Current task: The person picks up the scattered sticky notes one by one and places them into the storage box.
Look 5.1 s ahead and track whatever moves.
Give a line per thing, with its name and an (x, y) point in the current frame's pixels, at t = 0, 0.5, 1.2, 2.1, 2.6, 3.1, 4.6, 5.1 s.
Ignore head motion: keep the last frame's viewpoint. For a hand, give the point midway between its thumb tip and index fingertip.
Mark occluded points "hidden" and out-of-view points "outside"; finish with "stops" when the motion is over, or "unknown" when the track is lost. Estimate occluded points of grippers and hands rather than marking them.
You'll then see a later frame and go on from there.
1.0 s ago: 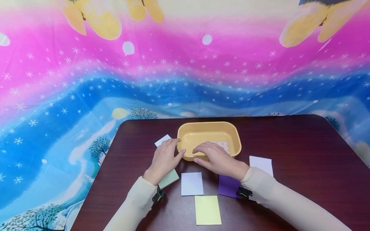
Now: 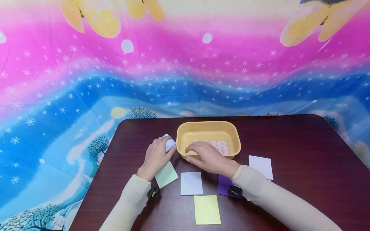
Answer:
left hand: (175, 142) (172, 142) (167, 141) (166, 143) (165, 146) (164, 144) (163, 139) (163, 138)
right hand: (188, 156) (185, 157) (180, 158) (175, 159) stops

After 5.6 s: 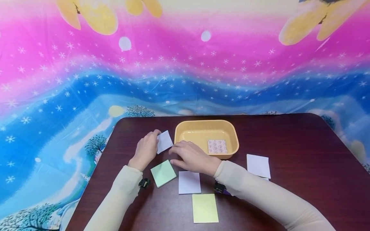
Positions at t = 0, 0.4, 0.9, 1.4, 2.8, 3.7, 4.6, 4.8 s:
small white sticky note pad: (164, 142) (162, 141) (162, 140) (162, 138) (164, 136) (170, 137) (176, 138) (178, 138)
left hand: (161, 137) (159, 136) (158, 135) (157, 134) (161, 131) (167, 132) (173, 132) (174, 132)
right hand: (172, 159) (171, 156) (170, 154) (171, 153) (177, 150) (184, 148) (190, 146) (191, 145)

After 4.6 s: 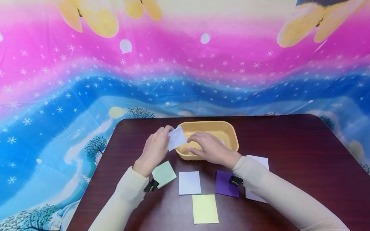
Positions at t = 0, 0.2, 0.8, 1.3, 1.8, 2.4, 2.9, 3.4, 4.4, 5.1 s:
small white sticky note pad: (176, 139) (178, 139) (182, 138) (184, 137) (185, 137) (188, 140) (190, 140) (193, 143) (195, 146) (196, 146)
left hand: (173, 133) (174, 133) (178, 133) (180, 132) (181, 132) (185, 135) (187, 136) (189, 138) (196, 141) (197, 143)
right hand: (190, 147) (191, 146) (196, 143) (198, 143) (200, 142) (201, 143) (202, 143) stops

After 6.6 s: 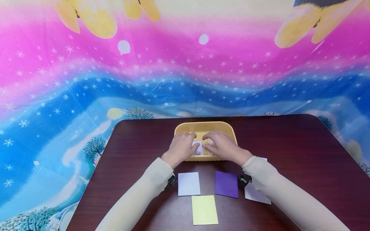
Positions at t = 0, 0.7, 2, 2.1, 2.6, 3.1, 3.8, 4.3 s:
left hand: (199, 141) (200, 141) (204, 146) (205, 146) (207, 148) (209, 150) (214, 152) (219, 155)
right hand: (205, 143) (205, 143) (211, 148) (211, 148) (213, 149) (215, 150) (219, 151) (223, 152)

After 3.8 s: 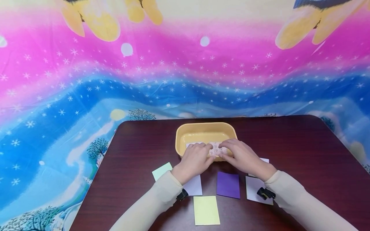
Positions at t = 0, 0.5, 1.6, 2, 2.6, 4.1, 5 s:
left hand: (216, 152) (221, 155) (227, 159) (230, 159) (236, 161) (245, 178) (243, 180)
right hand: (221, 152) (225, 152) (236, 151) (240, 151) (249, 153) (256, 166) (256, 166)

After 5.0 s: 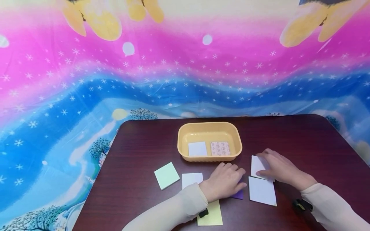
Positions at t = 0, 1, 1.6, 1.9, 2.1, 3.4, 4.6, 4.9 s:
pale pinkish-white sticky note pad: (262, 167) (263, 168) (265, 168) (264, 168) (264, 168) (265, 163) (260, 157) (257, 155)
left hand: (246, 180) (247, 178) (246, 178) (247, 176) (247, 175) (250, 168) (244, 161) (242, 160)
right hand: (259, 166) (261, 161) (263, 162) (262, 161) (262, 161) (263, 156) (258, 150) (256, 149)

